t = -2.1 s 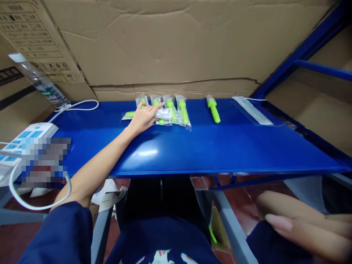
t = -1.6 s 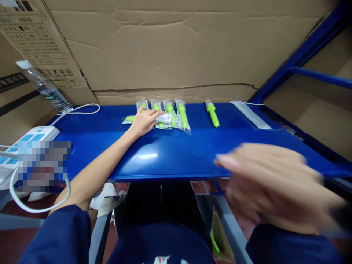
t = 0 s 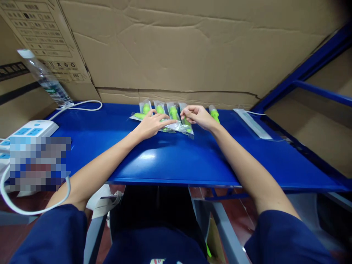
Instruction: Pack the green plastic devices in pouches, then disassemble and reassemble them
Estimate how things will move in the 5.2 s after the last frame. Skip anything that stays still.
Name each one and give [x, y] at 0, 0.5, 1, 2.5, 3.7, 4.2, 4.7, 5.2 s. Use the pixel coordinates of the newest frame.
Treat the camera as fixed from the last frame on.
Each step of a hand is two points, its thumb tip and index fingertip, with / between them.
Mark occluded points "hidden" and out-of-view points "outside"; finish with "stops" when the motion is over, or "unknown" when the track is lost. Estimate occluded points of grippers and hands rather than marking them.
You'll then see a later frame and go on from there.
green plastic device in a clear pouch: [158, 122] [162, 119] [166, 118] [171, 115] [173, 103] [175, 94] [181, 108] [168, 118]
left hand: [163, 124]/[176, 122] [164, 122]/[175, 116] [164, 121]/[171, 116] [170, 121]/[162, 111] [175, 119]/[172, 116] [177, 119]/[173, 112] [171, 117]/[170, 111] [163, 108]/[161, 109]
right hand: [183, 111]/[182, 115] [175, 124]/[174, 118] [174, 125]/[172, 126] [171, 121]/[174, 120] [174, 120]/[175, 120] [176, 119]/[171, 117] [192, 111]/[187, 93] [178, 124]/[176, 109]

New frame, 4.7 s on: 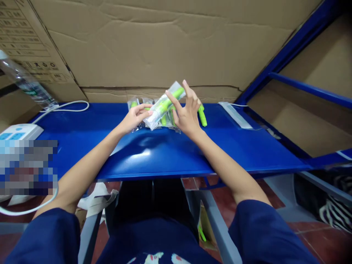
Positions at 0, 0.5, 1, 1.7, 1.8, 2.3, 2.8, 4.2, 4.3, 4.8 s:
green plastic device in a clear pouch: [164, 105] [153, 115] [171, 105] [187, 125] [186, 126] [184, 125] [171, 106] [169, 129] stops
left hand: [155, 113]/[155, 108] [147, 105]/[147, 107] [128, 90]/[139, 100] [125, 90]/[132, 102] [125, 90]/[132, 102] [126, 91]/[133, 104] [153, 112]/[156, 99] [152, 128]/[154, 108] [151, 123]/[153, 109] [150, 120]/[152, 114]
right hand: [175, 107]/[169, 90] [164, 120]/[161, 106] [175, 111]/[177, 107] [188, 112]/[180, 113] [186, 115]/[179, 119] [191, 121]/[182, 121] [172, 120]/[177, 117] [160, 120]/[157, 125] [160, 120]/[156, 126] [159, 120]/[153, 128]

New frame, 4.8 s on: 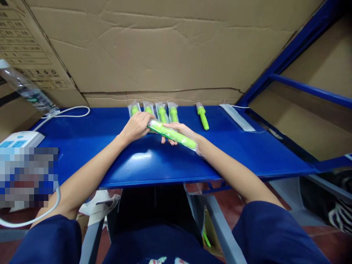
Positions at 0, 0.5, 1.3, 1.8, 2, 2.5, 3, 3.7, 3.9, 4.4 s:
green plastic device in a clear pouch: [169, 133] [171, 132] [174, 133] [191, 118] [185, 121] stops
clear plastic pouch with white backing: [238, 118] [238, 118] [238, 118] [238, 118] [238, 118] [238, 118] [238, 118] [228, 112] [216, 110] [153, 118]
left hand: [152, 125]/[153, 119] [156, 127]/[153, 123] [158, 128]/[158, 103] [143, 118]/[140, 103] [138, 121]/[135, 115] [127, 115]/[124, 110] [99, 116]/[92, 113] [116, 110]/[114, 104] [126, 111]/[124, 104] [131, 104]/[135, 106]
right hand: [161, 125]/[155, 134] [164, 122]/[156, 133] [166, 127]/[161, 126] [184, 113]/[187, 113] [183, 114]/[187, 113] [202, 109]/[202, 107] [213, 111]/[222, 106] [228, 116]/[231, 113] [216, 109]/[216, 109] [168, 124]/[163, 122]

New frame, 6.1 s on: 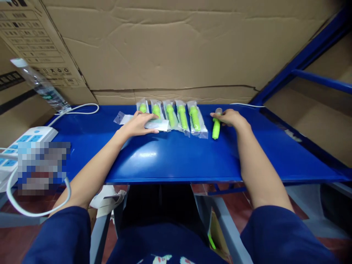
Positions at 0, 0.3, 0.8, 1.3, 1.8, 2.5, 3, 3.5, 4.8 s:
green plastic device with clear cap: [217, 123] [219, 125] [212, 116] [190, 106] [187, 104] [172, 112] [165, 118] [157, 121] [145, 124]
clear plastic pouch with white backing: [142, 122] [138, 126] [138, 125] [137, 123] [137, 123] [134, 121] [137, 122] [141, 120] [143, 122]
left hand: [158, 131]/[157, 120] [158, 133]/[156, 120] [157, 127]/[154, 113] [157, 126]/[153, 113] [156, 125]/[153, 113] [153, 121]/[152, 113] [154, 123]/[152, 114] [155, 125]/[155, 115] [159, 128]/[161, 120]
right hand: [210, 115]/[218, 120] [211, 118]/[218, 122] [210, 106]/[209, 111] [199, 96]/[197, 101] [192, 102]/[195, 97] [186, 109]/[185, 102] [181, 116]/[186, 117] [178, 125]/[181, 120] [169, 133]/[165, 127]

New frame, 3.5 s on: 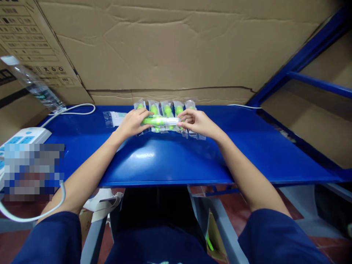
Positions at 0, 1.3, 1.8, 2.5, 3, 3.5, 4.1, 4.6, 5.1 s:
green plastic device with clear cap: [155, 121] [142, 124] [142, 121] [161, 120] [175, 135] [170, 144] stops
clear plastic pouch with white backing: [137, 120] [140, 123] [140, 120] [162, 119] [174, 136] [170, 148] stops
left hand: [152, 126]/[152, 116] [156, 129]/[159, 120] [158, 123]/[159, 105] [153, 122]/[145, 124] [171, 124]/[162, 133] [162, 115]/[160, 115] [158, 118]/[158, 115] [165, 117]/[161, 121] [166, 116]/[161, 118]
right hand: [175, 126]/[178, 120] [166, 134]/[162, 127] [170, 123]/[169, 110] [181, 106]/[182, 110] [171, 112]/[173, 116] [167, 121]/[164, 115] [168, 120]/[169, 122] [169, 121]/[169, 125] [164, 118]/[163, 125]

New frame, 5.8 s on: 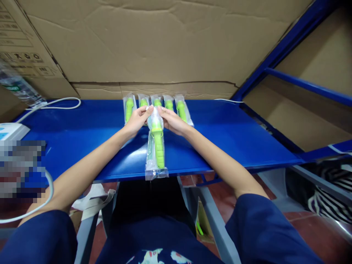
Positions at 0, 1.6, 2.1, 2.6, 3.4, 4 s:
green plastic device with clear cap: [158, 138] [162, 138] [177, 120] [219, 113] [199, 112] [199, 115]
clear plastic pouch with white backing: [157, 142] [161, 143] [174, 121] [217, 113] [198, 114] [199, 116]
left hand: [156, 105]/[152, 115] [158, 105]/[151, 117] [133, 91]/[144, 110] [128, 87]/[139, 107] [126, 87]/[136, 106] [136, 97]/[142, 113]

